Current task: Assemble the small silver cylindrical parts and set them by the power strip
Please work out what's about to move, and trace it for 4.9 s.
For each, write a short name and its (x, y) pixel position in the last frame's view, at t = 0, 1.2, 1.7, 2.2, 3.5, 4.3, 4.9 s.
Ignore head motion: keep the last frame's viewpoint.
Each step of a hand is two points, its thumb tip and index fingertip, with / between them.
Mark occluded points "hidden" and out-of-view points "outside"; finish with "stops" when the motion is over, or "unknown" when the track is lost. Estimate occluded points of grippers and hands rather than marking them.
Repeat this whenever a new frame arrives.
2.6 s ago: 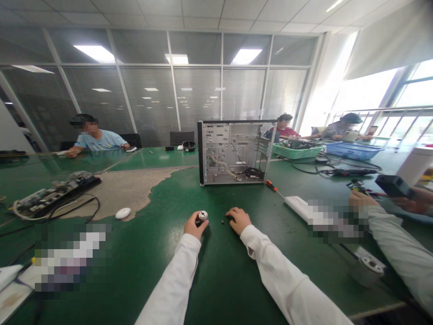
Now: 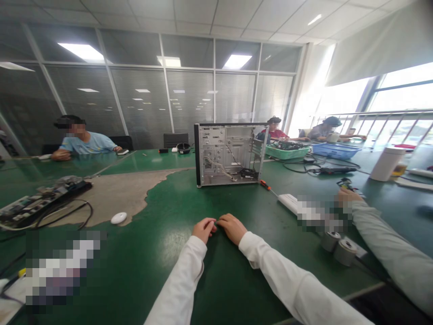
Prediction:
small silver cylinder: (330, 240) (330, 240) (330, 240) (322, 243) (209, 216) (211, 216) (208, 219)
left hand: (213, 222)/(216, 221) (214, 224)/(217, 224) (214, 225)/(217, 224) (213, 224)/(217, 224) (212, 230)/(208, 215) (213, 224)/(213, 211) (208, 217)/(203, 209)

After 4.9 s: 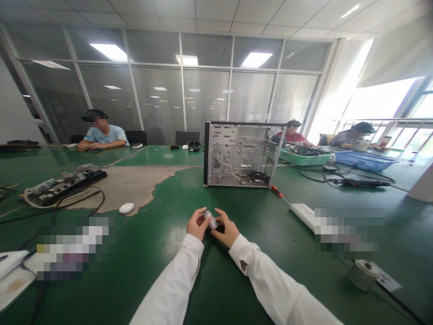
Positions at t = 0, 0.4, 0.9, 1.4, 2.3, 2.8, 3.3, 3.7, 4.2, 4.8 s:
left hand: (211, 217)/(207, 209) (206, 214)/(202, 208) (209, 216)/(207, 210) (210, 218)/(208, 212) (207, 217)/(206, 211) (208, 213)/(214, 216) (206, 212)/(212, 214) (208, 214)/(206, 209) (216, 226)/(211, 205) (187, 218)/(185, 210)
right hand: (214, 232)/(216, 209) (213, 222)/(214, 216) (219, 223)/(220, 210) (219, 220)/(219, 209) (220, 224)/(218, 209) (215, 229)/(213, 215) (213, 232)/(208, 220) (214, 234)/(209, 221) (225, 215)/(227, 207) (234, 210)/(233, 211)

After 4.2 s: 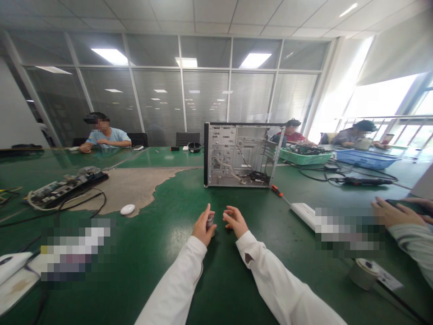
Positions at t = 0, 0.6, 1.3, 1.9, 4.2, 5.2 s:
small silver cylinder: (210, 221) (210, 228) (208, 226) (205, 223) (376, 292) (376, 292)
tiny dark cap: hidden (210, 219) (210, 220) (222, 225) (222, 226) (376, 269)
left hand: (216, 227)/(211, 206) (188, 219)/(185, 211) (218, 234)/(216, 223) (210, 228)/(207, 213) (211, 228)/(210, 216) (210, 230)/(211, 217)
right hand: (225, 215)/(227, 207) (233, 211)/(233, 212) (212, 225)/(210, 222) (226, 231)/(223, 226) (330, 274)/(330, 254) (371, 276)/(374, 267)

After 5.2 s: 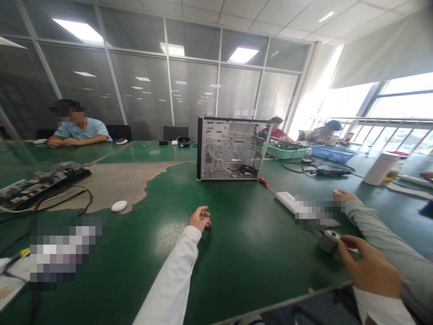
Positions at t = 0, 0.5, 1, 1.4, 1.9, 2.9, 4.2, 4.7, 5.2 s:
small silver cylinder: (328, 241) (328, 241) (328, 241) (328, 241) (278, 227) (208, 208) (217, 212) (212, 210) (207, 208)
tiny dark cap: (339, 237) (351, 241) (347, 242) hidden hidden hidden hidden hidden hidden
left hand: (207, 220)/(207, 208) (207, 221)/(207, 209) (208, 221)/(208, 209) (208, 221)/(208, 209) (208, 220)/(207, 209) (199, 214)/(201, 206) (222, 218)/(217, 209) (217, 212)/(213, 207) (208, 208)/(204, 205)
right hand: (336, 242)/(338, 236) (350, 247)/(353, 243) (349, 250)/(349, 245) (330, 240)/(331, 225) unknown

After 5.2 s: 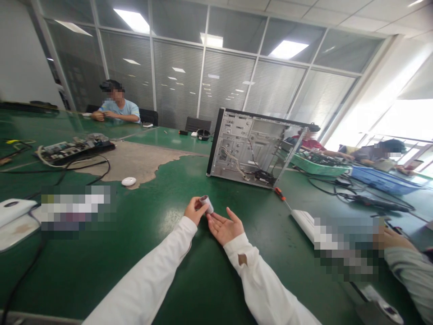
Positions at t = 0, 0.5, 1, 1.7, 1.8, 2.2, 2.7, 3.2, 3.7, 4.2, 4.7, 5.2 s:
small silver cylinder: (206, 205) (213, 206) (217, 209) (219, 207) (219, 206) (217, 206) (215, 209) (215, 212) (213, 212) (212, 214) (212, 212) (208, 210)
tiny dark cap: hidden hidden hidden hidden hidden hidden hidden hidden hidden (216, 210) (224, 208) (218, 221)
left hand: (208, 205)/(205, 201) (211, 213)/(207, 205) (209, 213)/(216, 207) (215, 207)/(213, 210) (215, 209)/(213, 209) (215, 215)/(212, 206) (211, 217)/(211, 208) (214, 221)/(212, 214) (212, 221)/(213, 211) (215, 222)/(216, 211) (213, 221)/(213, 209) (209, 219)/(208, 207)
right hand: (225, 209)/(214, 213) (226, 209)/(225, 205) (223, 210)/(227, 207) (225, 210)/(231, 203) (225, 210)/(230, 203) (226, 209)/(229, 203) (220, 213)/(224, 207) (216, 218)/(220, 204) (217, 220)/(217, 207) (221, 213)/(217, 210) (226, 210)/(224, 209) (232, 223)/(224, 213)

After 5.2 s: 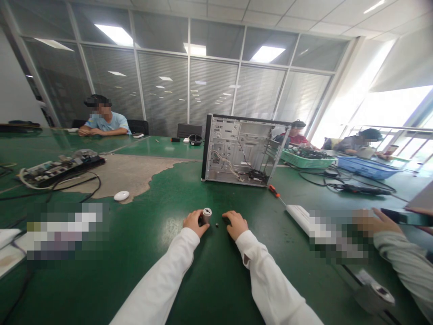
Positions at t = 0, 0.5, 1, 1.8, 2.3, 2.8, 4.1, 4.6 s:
small silver cylinder: (206, 216) (206, 216) (205, 216) (210, 217) (265, 240) hidden (355, 291) (355, 291)
tiny dark cap: (216, 226) (216, 226) (216, 226) hidden hidden hidden (218, 228) (345, 265)
left hand: (207, 225)/(205, 213) (207, 226)/(205, 214) (207, 225)/(204, 213) (210, 224)/(209, 213) (222, 236)/(225, 218) (217, 233)/(219, 220) (212, 231)/(214, 220) (213, 231)/(214, 219)
right hand: (231, 227)/(221, 217) (230, 225)/(223, 218) (229, 225)/(222, 218) (216, 225)/(214, 213) (265, 250)/(269, 237) unknown

